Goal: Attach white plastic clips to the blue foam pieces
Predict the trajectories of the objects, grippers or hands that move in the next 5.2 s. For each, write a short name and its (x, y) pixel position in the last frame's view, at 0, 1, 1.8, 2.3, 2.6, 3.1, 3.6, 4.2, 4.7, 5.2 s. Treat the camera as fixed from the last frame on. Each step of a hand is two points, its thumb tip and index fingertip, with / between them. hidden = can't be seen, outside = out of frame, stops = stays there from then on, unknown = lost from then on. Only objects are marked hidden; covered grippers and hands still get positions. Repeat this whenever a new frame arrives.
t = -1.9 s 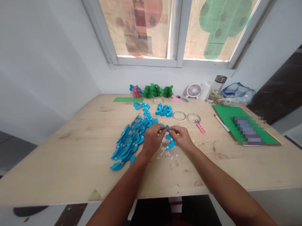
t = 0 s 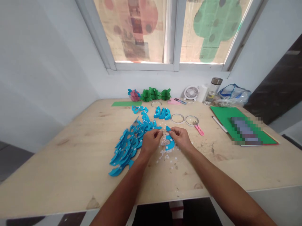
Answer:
wavy blue foam strip: (170, 139) (168, 140) (168, 140) (168, 141) (168, 140) (168, 141) (168, 136) (165, 130) (164, 130) (167, 127)
left hand: (163, 132)/(164, 135) (167, 133)/(165, 134) (165, 133)/(165, 132) (166, 133)/(165, 133) (167, 133)/(165, 131) (166, 132)/(166, 131) (167, 134)/(166, 133) (164, 131)/(162, 128) (164, 132)/(162, 128) (166, 134)/(168, 136)

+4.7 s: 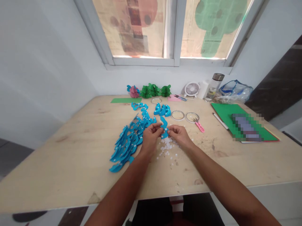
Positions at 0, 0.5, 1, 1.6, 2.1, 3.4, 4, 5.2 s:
wavy blue foam strip: (164, 127) (167, 124) (168, 126) (166, 126) (168, 123) stops
left hand: (164, 129)/(162, 125) (166, 131)/(168, 132) (164, 130)/(167, 132) (161, 127)/(162, 128) (163, 129)/(165, 131) stops

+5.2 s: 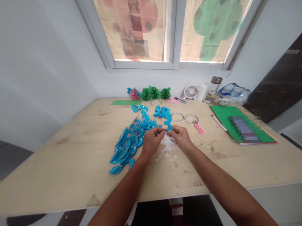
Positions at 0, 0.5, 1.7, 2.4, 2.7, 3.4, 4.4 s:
left hand: (165, 132)/(165, 131) (163, 131)/(165, 131) (159, 131)/(162, 129) (159, 131)/(163, 129) (160, 127)/(162, 127) (158, 130)/(160, 128) (132, 125)/(130, 130)

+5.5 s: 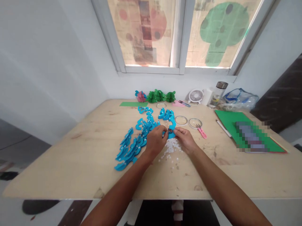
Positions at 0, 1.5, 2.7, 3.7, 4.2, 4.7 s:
right hand: (173, 131)/(171, 131) (171, 133)/(170, 134) (170, 133)/(168, 133) (170, 134)/(168, 135) stops

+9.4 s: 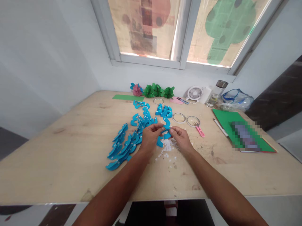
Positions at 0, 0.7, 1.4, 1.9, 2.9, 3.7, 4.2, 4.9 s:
wavy blue foam strip: (167, 129) (167, 129) (169, 130) (171, 133) (168, 139) (169, 139) stops
left hand: (166, 128)/(164, 126) (166, 128)/(165, 125) (167, 130)/(166, 127) (169, 132)/(168, 130) (165, 127)/(164, 128) (168, 130)/(167, 131) stops
right hand: (170, 130)/(166, 131) (168, 132)/(167, 132) (169, 131)/(168, 134) (172, 129)/(171, 131) (168, 134)/(167, 138) (169, 132)/(168, 133) stops

